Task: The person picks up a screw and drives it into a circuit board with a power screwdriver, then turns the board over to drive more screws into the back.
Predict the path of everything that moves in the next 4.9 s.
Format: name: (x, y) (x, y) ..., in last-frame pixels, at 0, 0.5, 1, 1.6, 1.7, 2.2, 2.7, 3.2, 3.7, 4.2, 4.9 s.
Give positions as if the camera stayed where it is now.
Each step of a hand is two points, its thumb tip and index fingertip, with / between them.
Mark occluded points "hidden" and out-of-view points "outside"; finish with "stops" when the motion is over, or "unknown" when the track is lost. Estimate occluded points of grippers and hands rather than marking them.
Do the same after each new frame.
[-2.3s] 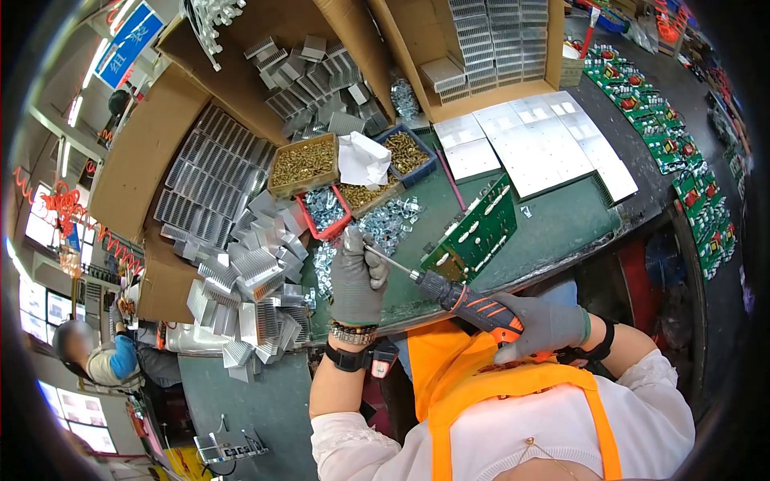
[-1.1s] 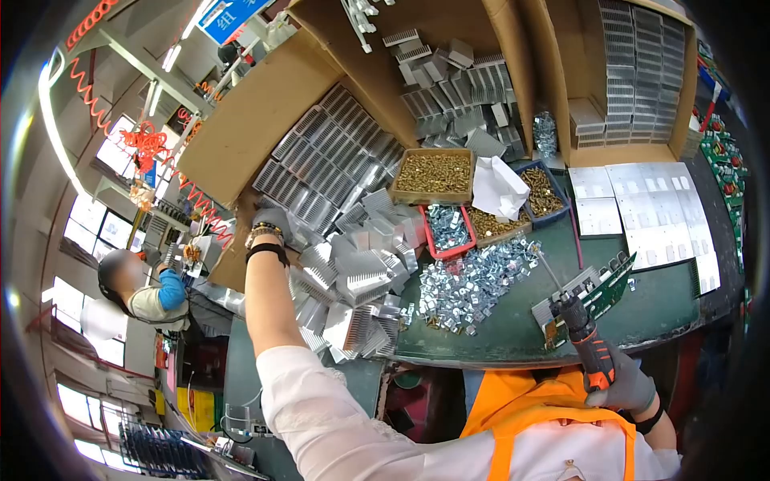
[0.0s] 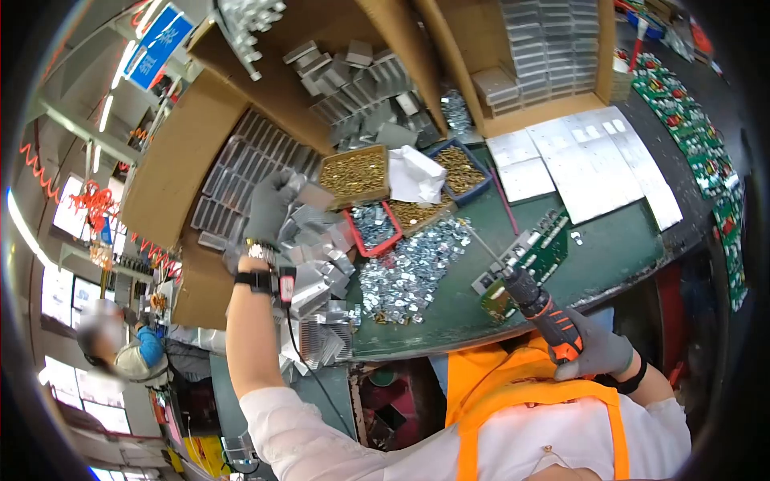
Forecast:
orange and black power screwdriver: (547, 319) (581, 329) (595, 337) (591, 352) (587, 355) (579, 356) (577, 358) (578, 357) (577, 359) (577, 358) (585, 357)
small aluminium heat sink: (313, 194) (449, 304) (430, 292) (449, 248) (459, 249) (480, 263) hidden hidden hidden hidden hidden
brass screw: (467, 226) (511, 221) (535, 227) (523, 276) (516, 286) (512, 295) (509, 294) (510, 293) (508, 293) (508, 294) (515, 292)
left hand: (299, 181)/(296, 177) (450, 312)/(443, 294) (439, 301)/(422, 277) (435, 242)/(432, 217) (447, 242)/(447, 224) (480, 253)/(484, 243) (502, 274)/(502, 263) (511, 281)/(505, 266) (511, 281)/(506, 263) (509, 280)/(502, 264) (507, 282)/(500, 260)
right hand: (555, 377)/(547, 318) (583, 388)/(572, 333) (597, 394)/(587, 342) (598, 401)/(590, 362) (596, 404)/(586, 365) (589, 402)/(579, 371) (587, 403)/(577, 373) (587, 403)/(577, 371) (585, 404)/(576, 373) (585, 403)/(576, 371) (596, 399)/(582, 373)

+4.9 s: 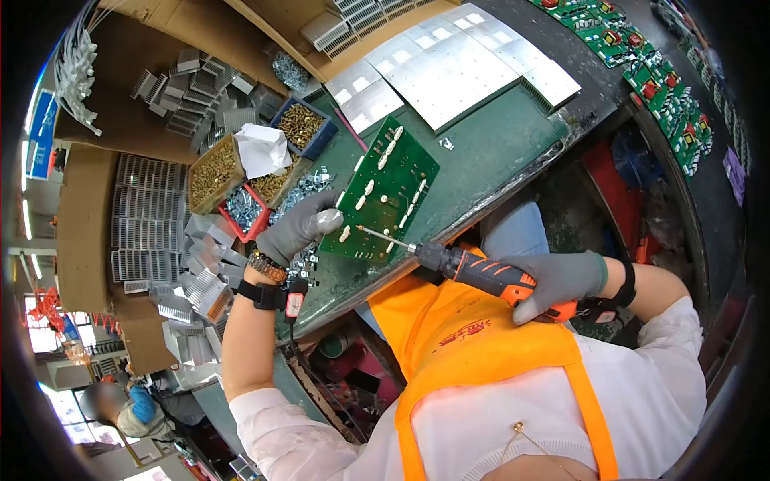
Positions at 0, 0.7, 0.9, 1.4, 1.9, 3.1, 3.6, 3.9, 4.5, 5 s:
orange and black power screwdriver: (484, 274) (475, 292) (474, 292) (474, 292) (467, 295) (480, 274) (448, 290) (463, 301) (477, 305) (466, 308)
brass screw: hidden hidden hidden hidden hidden hidden (280, 224) (295, 241) (338, 258) (339, 257)
left hand: (343, 220)/(353, 198) (343, 216)/(354, 198) (343, 217)/(355, 195) (343, 218)/(354, 198) (344, 216)/(353, 199) (261, 182)/(260, 179) (265, 226)/(281, 218) (286, 238)/(295, 231) (310, 230)/(292, 170) (339, 227)/(338, 190)
right hand: (515, 323)/(493, 292) (502, 363)/(499, 325) (499, 365)/(499, 326) (498, 362)/(500, 325) (489, 364)/(497, 332) (516, 351)/(489, 298) (487, 370)/(461, 302) (505, 376)/(474, 312) (511, 373)/(497, 325) (495, 366)/(491, 334)

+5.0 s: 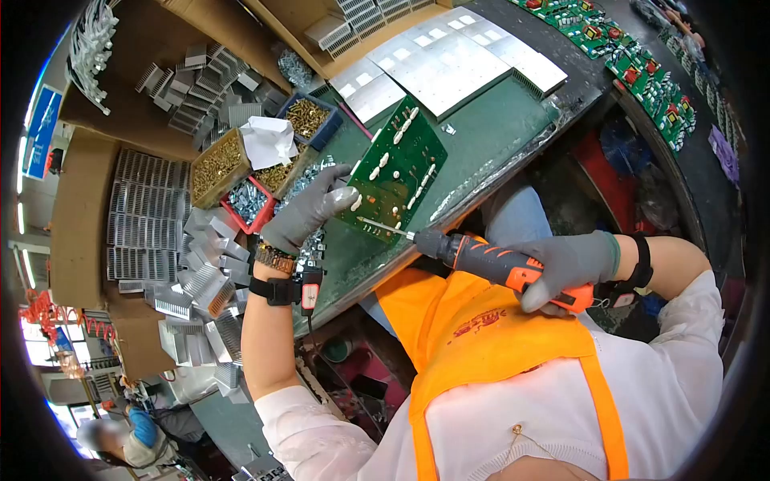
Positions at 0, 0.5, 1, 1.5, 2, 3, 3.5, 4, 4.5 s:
orange and black power screwdriver: (491, 261) (473, 281) (510, 234) (509, 203) (490, 212) (450, 226) (463, 184) (473, 170) (491, 189)
brass screw: hidden hidden hidden hidden hidden (282, 188) (302, 123) (336, 107) (344, 113)
left hand: (357, 194)/(350, 169) (353, 193)/(351, 173) (301, 119)/(300, 118) (278, 175)/(278, 171) (267, 138)/(269, 136) (269, 183)/(278, 192) (258, 105)/(234, 104) (249, 105)/(219, 109) (241, 112)/(250, 103)
right hand: (530, 313)/(516, 290) (499, 334)/(501, 315) (562, 289)/(523, 268) (560, 251)/(520, 230) (539, 266)/(492, 232) (501, 286)/(461, 244) (499, 240)/(466, 197) (506, 221)/(471, 176) (525, 246)/(487, 202)

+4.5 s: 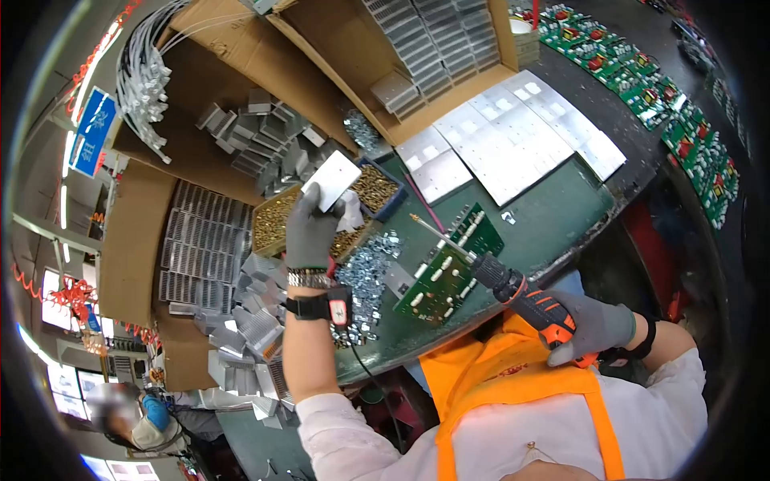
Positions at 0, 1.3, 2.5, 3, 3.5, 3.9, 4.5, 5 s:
orange and black power screwdriver: (535, 308) (553, 325) (557, 322) (555, 327) (550, 326) (571, 329) (557, 329) (551, 331)
flat-backed aluminium heat sink: (331, 180) hidden hidden hidden hidden (409, 252) stops
brass screw: (414, 218) (454, 271) (469, 259) (468, 259) (465, 258) hidden hidden hidden
left hand: (310, 189)/(318, 177) (451, 257)/(446, 237) (448, 256)/(441, 237) (446, 254)/(442, 232) (447, 253)/(444, 239) (386, 226)/(380, 211) (336, 238)/(335, 237) (345, 237)/(345, 230)
right hand: (551, 367)/(530, 314) (569, 370)/(559, 341) (582, 370)/(571, 355) (572, 379)/(568, 356) (567, 378)/(567, 364) (598, 382)/(579, 354) (579, 383)/(558, 349) (575, 394)/(552, 347)

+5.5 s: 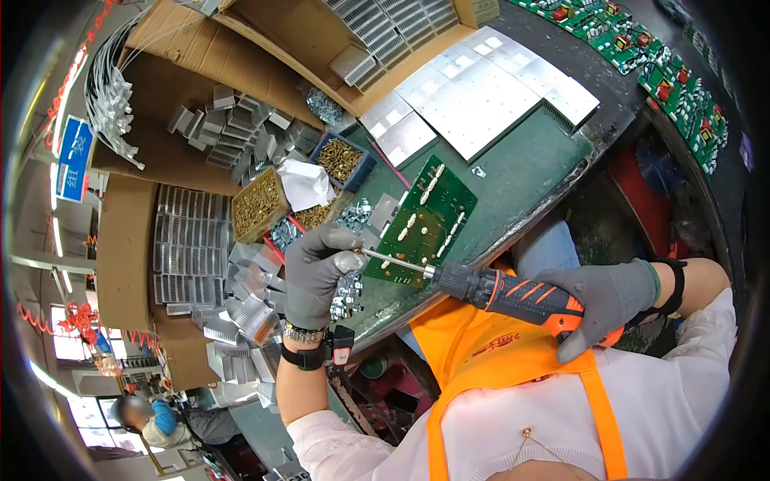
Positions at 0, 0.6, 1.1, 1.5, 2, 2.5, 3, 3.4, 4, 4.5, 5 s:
orange and black power screwdriver: (522, 298) (539, 282) (522, 290) (495, 314) (523, 294) (515, 292) (499, 307) (497, 315) (494, 318) (497, 297) (499, 294)
green circuit board: (422, 222) (422, 222) (421, 223) (421, 222) (407, 238) stops
brass screw: (361, 250) (404, 231) (406, 245) (401, 247) hidden hidden hidden hidden hidden hidden hidden
brass screw: hidden hidden hidden hidden hidden hidden (334, 256) (340, 272) (355, 294) (352, 258) (358, 250)
left hand: (362, 260)/(353, 244) (386, 239)/(353, 178) (393, 229)/(389, 190) (396, 226)/(392, 190) (323, 214)/(322, 206) (312, 214)/(310, 212) (331, 269)/(331, 256) (343, 281)/(342, 266) (359, 315)/(351, 278) (221, 322)/(207, 308) (219, 334)/(216, 305)
right hand: (562, 366)/(530, 312) (570, 342)/(549, 302) (551, 337)/(544, 318) (513, 370)/(519, 352) (549, 354)/(531, 322) (543, 346)/(530, 322) (530, 374)/(505, 318) (534, 378)/(510, 327) (537, 374)/(512, 328) (538, 357)/(499, 299) (537, 354)/(501, 300)

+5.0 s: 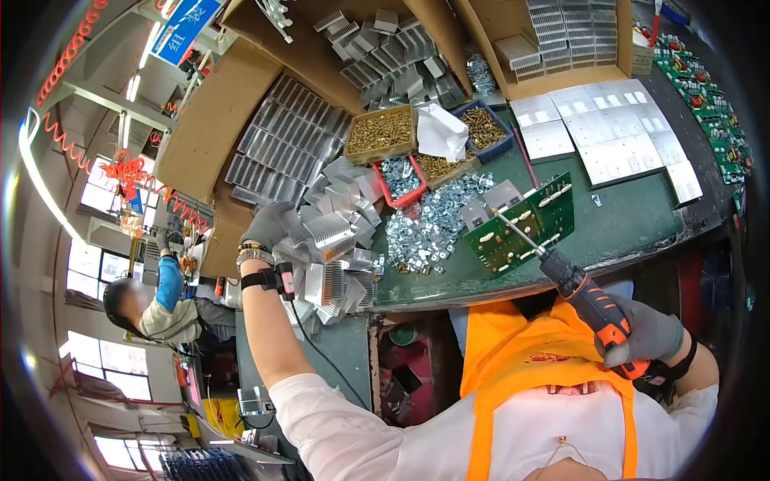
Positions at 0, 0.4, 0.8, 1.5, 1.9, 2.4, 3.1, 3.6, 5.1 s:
orange and black power screwdriver: (594, 305) (598, 308) (593, 311) (604, 309) (619, 302) (637, 302) (632, 305) (624, 300) (622, 300)
large finned aluminium heat sink: hidden hidden hidden (324, 205) (391, 153) (515, 155) (514, 145) (542, 176) (552, 173)
brass screw: (494, 212) (504, 210) (494, 211) (514, 205) (536, 191) (579, 193) (578, 205) stops
left hand: (284, 235)/(294, 206) (292, 230)/(292, 199) (300, 212)/(289, 210) (325, 215)/(310, 192) (401, 160)/(389, 127) (538, 122)/(512, 133) (520, 115)/(523, 122) (544, 155)/(550, 152) (568, 172)/(555, 176)
right hand: (605, 369)/(588, 313) (608, 371)/(591, 317) (604, 372)/(587, 321) (610, 369)/(596, 320) (622, 362)/(612, 315) (640, 356)/(629, 313) (637, 351)/(623, 319) (628, 346)/(615, 314) (625, 346)/(613, 318)

